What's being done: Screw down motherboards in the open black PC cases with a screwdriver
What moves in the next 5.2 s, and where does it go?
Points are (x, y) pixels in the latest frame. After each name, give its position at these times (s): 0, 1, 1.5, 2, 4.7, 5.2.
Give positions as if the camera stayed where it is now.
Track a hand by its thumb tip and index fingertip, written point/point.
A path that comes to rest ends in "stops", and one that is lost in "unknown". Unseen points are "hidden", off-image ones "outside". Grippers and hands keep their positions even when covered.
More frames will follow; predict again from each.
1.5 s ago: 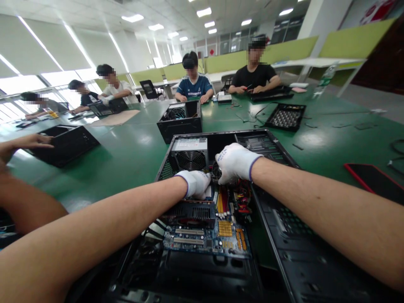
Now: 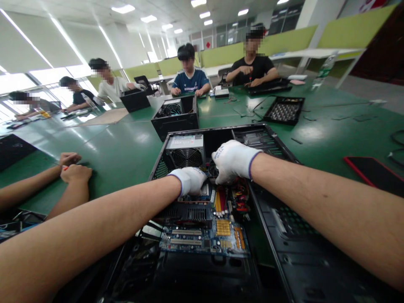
large black PC case with blue motherboard: (224, 217) (224, 217) (224, 217) (224, 217) (106, 180) (70, 164)
black CPU cooler fan with white label: (213, 171) (213, 170) (213, 170) (213, 170) (107, 156) hidden
left hand: (201, 194)/(202, 184) (204, 196)/(203, 184) (203, 197)/(204, 184) (206, 193)/(204, 178) (172, 225)/(180, 214) unknown
right hand: (215, 184)/(219, 167) (215, 185)/(217, 167) (215, 184)/(218, 167) (216, 185)/(218, 166) (142, 145)/(155, 139) (176, 128)/(179, 114)

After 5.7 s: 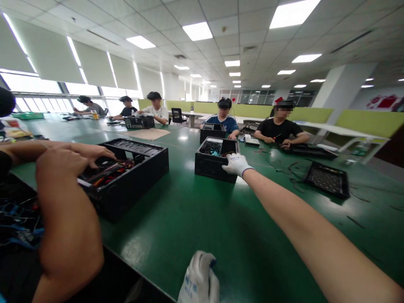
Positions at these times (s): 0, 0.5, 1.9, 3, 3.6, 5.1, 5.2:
black PC case with green motherboard: (217, 159) (230, 186) outside outside outside outside outside
CPU cooler fan with light blue blades: (214, 152) (214, 152) (214, 152) (281, 251) (275, 215) (283, 223) (283, 224)
left hand: (218, 281)/(222, 268) (212, 266)/(212, 256) outside outside outside (270, 279)/(264, 260) (260, 266)/(254, 249)
right hand: (224, 165)/(228, 159) (238, 196)/(247, 192) outside (317, 273)/(295, 250) (298, 224)/(291, 217) (301, 238)/(295, 222) (302, 239)/(296, 223)

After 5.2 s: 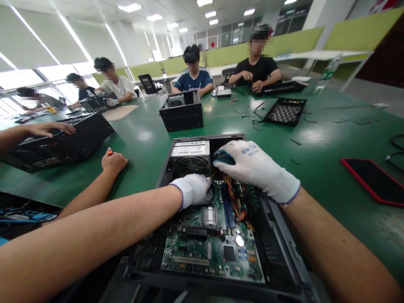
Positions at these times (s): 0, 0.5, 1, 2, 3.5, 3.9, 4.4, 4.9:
black PC case with green motherboard: (218, 217) (218, 217) (218, 217) (218, 217) (151, 184) (123, 174) (70, 161) (70, 161)
CPU cooler fan with light blue blades: (224, 159) (223, 160) (222, 160) (221, 160) (70, 150) stops
left hand: (202, 191)/(201, 183) (191, 192)/(193, 183) (205, 197)/(206, 188) (205, 201)/(206, 187) (112, 185)/(115, 195) (170, 206)/(170, 201) (144, 186)/(146, 186) (55, 121)/(53, 129)
right hand: (216, 163)/(220, 153) (216, 164)/(219, 153) (216, 164)/(219, 153) (216, 165)/(219, 154) (184, 152)/(186, 142) (146, 145)/(155, 139) (181, 125)/(186, 112) (182, 118)/(185, 105)

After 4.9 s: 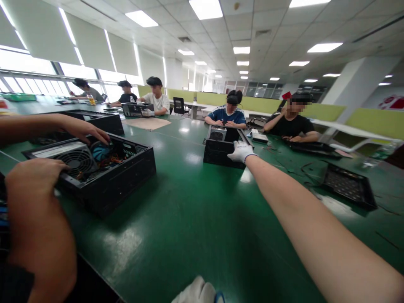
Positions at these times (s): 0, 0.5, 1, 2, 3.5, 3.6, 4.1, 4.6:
black PC case with dark motherboard: (226, 147) (235, 166) (294, 249) outside outside outside outside outside
left hand: (112, 125)/(105, 133) (212, 291)/(206, 283) outside unknown
right hand: (229, 155)/(235, 143) (236, 171)/(243, 164) outside unknown

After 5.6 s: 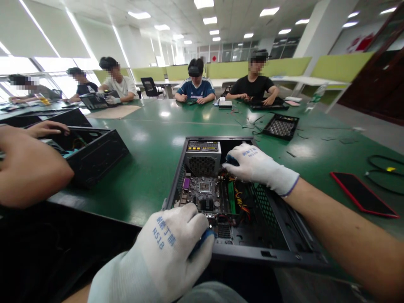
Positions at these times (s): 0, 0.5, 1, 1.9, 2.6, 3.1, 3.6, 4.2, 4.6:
black PC case with dark motherboard: (230, 202) (230, 206) (230, 206) (230, 206) (230, 206) (230, 206) (230, 206) (230, 206) (221, 203)
dark blue CPU cooler fan with green logo: (232, 160) (236, 157) (236, 157) (236, 158) (235, 158) (235, 158) (234, 159) (245, 155) (238, 169)
left hand: (207, 232)/(202, 241) (210, 194)/(213, 185) (204, 190)/(209, 179) (205, 188)/(212, 181) (206, 188)/(210, 180) (205, 191)/(210, 182) (206, 191)/(212, 181) (218, 186)/(214, 175) (228, 175)/(221, 175)
right hand: (224, 165)/(231, 162) (227, 160)/(230, 159) (228, 161)/(230, 158) (229, 163)/(230, 160) (229, 161)/(231, 161) (228, 162)/(231, 162) (228, 163)/(231, 162) (242, 160)/(242, 150) (268, 179)/(264, 163)

